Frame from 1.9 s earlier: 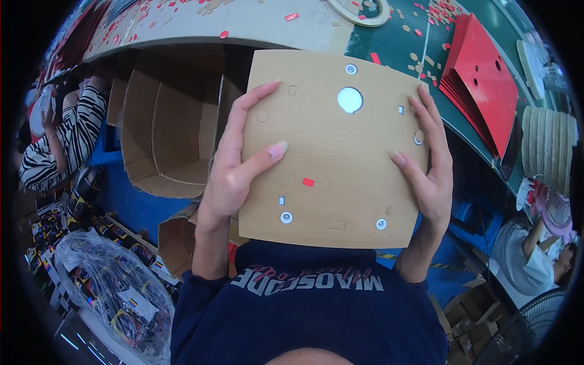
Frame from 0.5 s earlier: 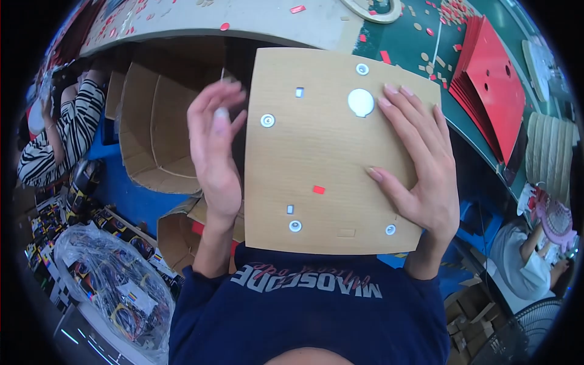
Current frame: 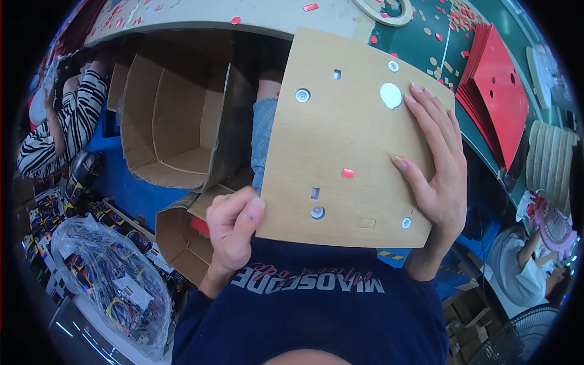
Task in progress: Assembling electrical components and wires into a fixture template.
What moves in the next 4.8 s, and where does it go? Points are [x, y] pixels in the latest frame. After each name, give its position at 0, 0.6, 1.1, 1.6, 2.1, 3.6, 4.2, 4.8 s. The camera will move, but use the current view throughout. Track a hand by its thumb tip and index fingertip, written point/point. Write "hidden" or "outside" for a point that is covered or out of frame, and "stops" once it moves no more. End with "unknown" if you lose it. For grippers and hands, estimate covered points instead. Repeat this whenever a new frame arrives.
left hand: [255, 202]/[262, 209] [256, 196]/[240, 135] [323, 191]/[356, 135] [320, 201]/[352, 174] [336, 247]/[364, 176] [334, 235]/[377, 187] [348, 238]/[382, 183] [361, 233]/[394, 175]
right hand: [391, 156]/[406, 98] [393, 156]/[402, 98] [498, 172]/[497, 165] [515, 175]/[518, 172] [425, 73]/[432, 59] unknown

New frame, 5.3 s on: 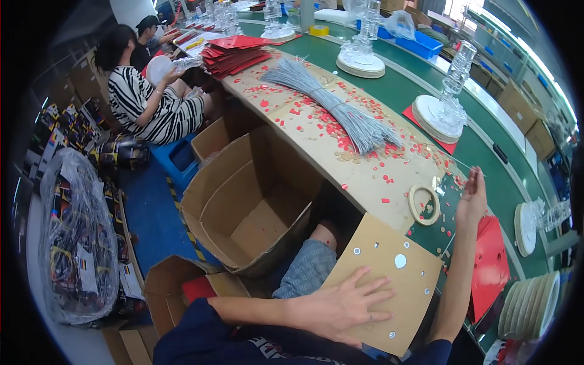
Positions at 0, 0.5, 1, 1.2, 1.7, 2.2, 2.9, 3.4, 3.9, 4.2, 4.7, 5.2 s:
brown cardboard template with holes, on a plastic fixture: [384, 283] [378, 284] [378, 287] [378, 287] [374, 286] [374, 287] [373, 288] [372, 287] [374, 287] [375, 285] [385, 287] [384, 290]
thin grey wire tie: [455, 161] [493, 361] [460, 332] [460, 352] [456, 354] [454, 354] [448, 355] [449, 349] [446, 351] [446, 347] [444, 354] [436, 354]
left hand: [359, 344]/[395, 312] [351, 347]/[388, 320] [338, 341]/[383, 325] [335, 343]/[383, 330] [328, 340]/[377, 332] [325, 339]/[374, 333] [321, 334]/[369, 333] [326, 336]/[369, 330] [329, 336]/[369, 329] [332, 335]/[368, 327] [345, 342]/[393, 313] [379, 320]/[388, 320]

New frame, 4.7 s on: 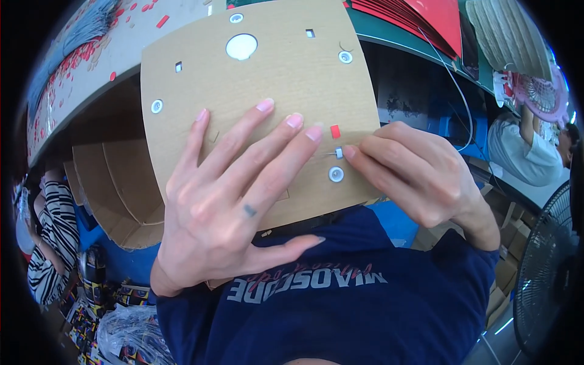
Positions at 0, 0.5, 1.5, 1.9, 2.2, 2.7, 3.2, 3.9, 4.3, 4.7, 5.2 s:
brown cardboard template with holes, on a plastic fixture: [257, 108] [261, 111] [263, 112] [265, 119] [267, 120] [263, 117] [260, 111] [264, 113] [268, 117] [255, 119] [270, 120]
thin grey wire tie: [467, 144] [455, 154] [400, 150] [383, 158] [381, 156] [375, 157] [378, 150] [386, 149] [376, 151] [384, 149] [382, 158]
left hand: [297, 225]/[311, 136] [307, 159]/[317, 151] [239, 197]/[232, 185] [284, 232]/[240, 205] [285, 229]/[243, 207] [288, 226]/[240, 200] [288, 224]/[237, 195] [285, 224]/[239, 194] [287, 225]/[239, 203] [282, 230]/[213, 196] [235, 212]/[211, 181]
right hand: [380, 174]/[357, 142] [346, 210]/[337, 130] [287, 185]/[254, 173] [302, 180]/[251, 174] [326, 191]/[264, 177] [336, 203]/[266, 180] [331, 197]/[265, 176] [336, 193]/[277, 175] [328, 202]/[266, 179] [333, 192]/[290, 173] [310, 183]/[283, 177]

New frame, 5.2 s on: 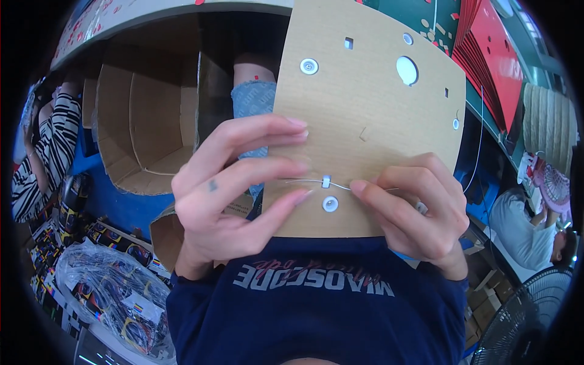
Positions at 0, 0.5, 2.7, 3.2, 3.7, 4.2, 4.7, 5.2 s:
brown cardboard template with holes, on a plastic fixture: [367, 126] [369, 130] [344, 126] [330, 147] [331, 135] [351, 141] [343, 140] [350, 142]
thin grey wire tie: [445, 199] [435, 204] [403, 219] [430, 225] [439, 219] [459, 221] [439, 215] [447, 222]
left hand: [295, 199]/[289, 160] [290, 169]/[278, 176] [273, 109]/[296, 66] [354, 185]/[401, 156] [363, 164]/[403, 134] [400, 154]/[412, 84] [373, 134]/[378, 132] [383, 146]/[377, 148]
right hand: [370, 195]/[361, 183] [336, 234]/[338, 196] [472, 130]/[474, 112] [554, 106]/[547, 89] [466, 97]/[464, 87] [466, 127]/[459, 103] [421, 150]/[413, 133] [435, 168]/[433, 144]

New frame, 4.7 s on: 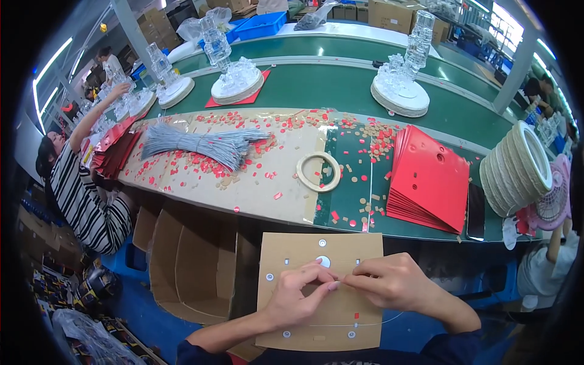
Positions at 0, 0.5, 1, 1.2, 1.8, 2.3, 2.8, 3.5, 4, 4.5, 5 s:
thin grey wire tie: [388, 319] [389, 321] [390, 322] [385, 322] [383, 327] [385, 322] [392, 320] [397, 321] [396, 321] [397, 316] [400, 318]
left hand: [331, 284]/[335, 283] [335, 289]/[333, 291] [336, 294]/[334, 296] [337, 294]/[334, 295] [338, 299]/[335, 299] [338, 291]/[332, 292] [337, 289]/[336, 278] [336, 300]/[357, 268] [334, 301]/[353, 267] [332, 302]/[353, 267] [324, 298]/[348, 266]
right hand: [363, 286]/[349, 278] [370, 293]/[356, 281] [368, 297]/[356, 286] [369, 300]/[356, 289] [371, 302]/[354, 291] [371, 304]/[361, 287] [392, 274]/[373, 260] [393, 271]/[372, 260] [392, 269]/[373, 260] [386, 271]/[370, 257] [373, 273]/[368, 258]

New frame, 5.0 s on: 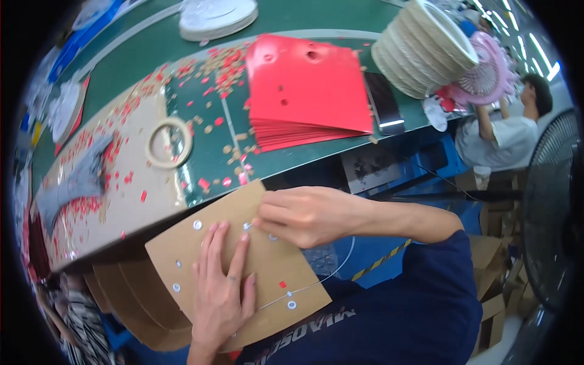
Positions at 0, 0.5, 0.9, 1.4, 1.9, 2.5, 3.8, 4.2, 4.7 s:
brown cardboard template with holes, on a plastic fixture: [235, 263] [238, 258] [228, 271] [233, 270] [239, 274] [237, 268] [230, 275] stops
thin grey wire tie: [340, 266] [342, 262] [329, 265] [329, 234] [310, 263] [284, 261] [290, 263] [292, 261] [291, 253]
left hand: [247, 279]/[247, 236] [244, 273]/[234, 225] [253, 268]/[217, 218] [223, 240]/[217, 239] [195, 253]/[190, 257] [190, 257]/[165, 223] [189, 261]/[155, 228] [192, 263]/[156, 225] [193, 265]/[153, 222]
right hand: [281, 228]/[265, 215] [297, 219]/[284, 207] [286, 230]/[263, 215] [281, 265]/[267, 248] [233, 258]/[214, 250] [206, 245]/[185, 249] [237, 244]/[202, 250] [237, 250]/[199, 251] [231, 245]/[200, 248]

